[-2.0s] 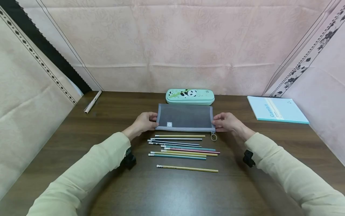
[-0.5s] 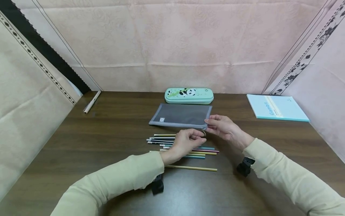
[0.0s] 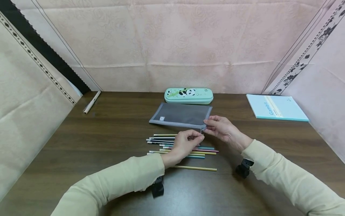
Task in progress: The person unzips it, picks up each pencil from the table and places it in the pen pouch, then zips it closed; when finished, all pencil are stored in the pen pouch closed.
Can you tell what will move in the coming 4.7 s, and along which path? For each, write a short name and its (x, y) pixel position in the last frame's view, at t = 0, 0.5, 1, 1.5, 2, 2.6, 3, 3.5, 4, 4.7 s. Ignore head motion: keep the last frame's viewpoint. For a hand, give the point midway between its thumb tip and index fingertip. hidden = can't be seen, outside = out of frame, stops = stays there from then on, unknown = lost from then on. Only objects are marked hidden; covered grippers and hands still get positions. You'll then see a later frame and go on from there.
gray mesh zipper pouch: (181, 116) (182, 116) (188, 116) (193, 117) (195, 116) (197, 115) (196, 115) (192, 115) (189, 122) (197, 118)
left hand: (202, 137) (191, 132) (174, 126) (157, 124) (155, 124) (156, 125) (160, 121) (163, 114) (166, 122) unknown
right hand: (204, 121) (205, 122) (211, 122) (218, 122) (220, 121) (222, 119) (222, 118) (219, 116) (206, 134) (193, 127)

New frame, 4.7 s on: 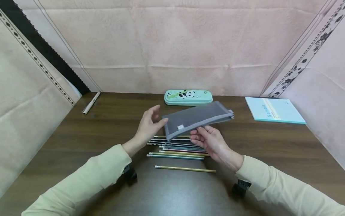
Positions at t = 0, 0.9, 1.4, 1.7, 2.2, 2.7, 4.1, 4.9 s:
gray mesh zipper pouch: (197, 119) (177, 117) (141, 113) (144, 130) stops
yellow pencil: (180, 137) (180, 137) (180, 137) (177, 139) (188, 134) (178, 130) hidden hidden
dark gray pencil: (176, 140) (176, 140) (176, 140) (176, 140) (176, 140) (176, 140) (176, 140) (188, 126)
right hand: (193, 128) (182, 129) (181, 133) (181, 137) (190, 135) (176, 130) (183, 141) (188, 131)

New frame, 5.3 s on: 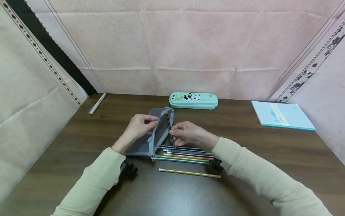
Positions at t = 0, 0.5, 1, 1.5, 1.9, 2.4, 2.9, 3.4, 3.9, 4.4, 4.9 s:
dark gray pencil: (171, 131) (160, 132) hidden hidden hidden hidden hidden hidden hidden hidden hidden
dark blue pencil: (177, 147) (177, 147) (177, 147) (178, 147) (188, 145) (198, 135) (167, 133) (159, 134) hidden hidden hidden
black pencil: (178, 149) (178, 149) (178, 149) (178, 149) (178, 149) (178, 149) (178, 149) (178, 149) (178, 149) (181, 150) (187, 149)
right hand: (169, 134) (160, 131) (182, 145) (184, 147) (191, 146) (199, 140) (165, 136) (157, 136) (177, 143) (182, 149) (191, 149)

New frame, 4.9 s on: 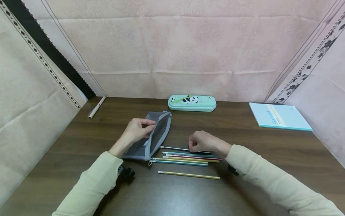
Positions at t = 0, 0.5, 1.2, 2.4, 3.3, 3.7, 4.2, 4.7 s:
black pencil: (186, 150) (198, 142) (165, 137) hidden hidden hidden hidden hidden
teal pencil: (190, 155) (190, 155) (190, 155) (190, 154) (192, 148) (188, 136) (167, 141) (156, 140)
right hand: (190, 151) (198, 144) (163, 137) (186, 153) (189, 148) (184, 135) (165, 137) (158, 133)

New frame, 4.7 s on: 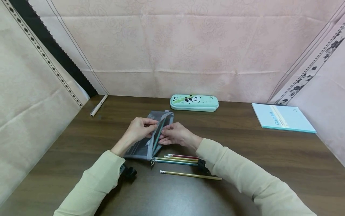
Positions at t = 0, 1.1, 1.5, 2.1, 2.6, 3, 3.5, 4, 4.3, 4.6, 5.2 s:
red pencil: (192, 157) (196, 158) (195, 156) (193, 141) (175, 142) (163, 140) (159, 142) (174, 135) (174, 137) (173, 137) (164, 137)
right hand: (160, 132) (188, 155) (189, 155) (186, 140) (171, 136) (160, 131) (162, 130) (171, 137) (174, 140) (175, 140) (164, 137)

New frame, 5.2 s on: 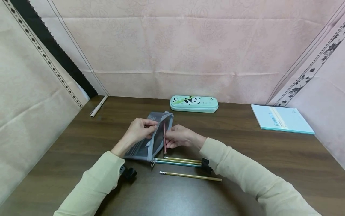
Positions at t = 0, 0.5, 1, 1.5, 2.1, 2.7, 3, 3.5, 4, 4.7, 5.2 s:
red pencil: (164, 138) (155, 140) hidden hidden hidden hidden hidden hidden hidden hidden hidden
yellow pencil: (192, 160) (192, 160) (192, 160) (193, 160) (195, 143) (169, 140) (161, 139) hidden hidden hidden hidden
yellow pencil: (182, 161) (182, 161) (182, 161) (182, 161) (182, 161) (182, 161) (182, 161) (182, 161) (182, 161) (182, 160) (190, 150)
right hand: (164, 138) (155, 137) (180, 153) (189, 158) (190, 143) (166, 134) (160, 132) (166, 137) (182, 158) (183, 161) (190, 152)

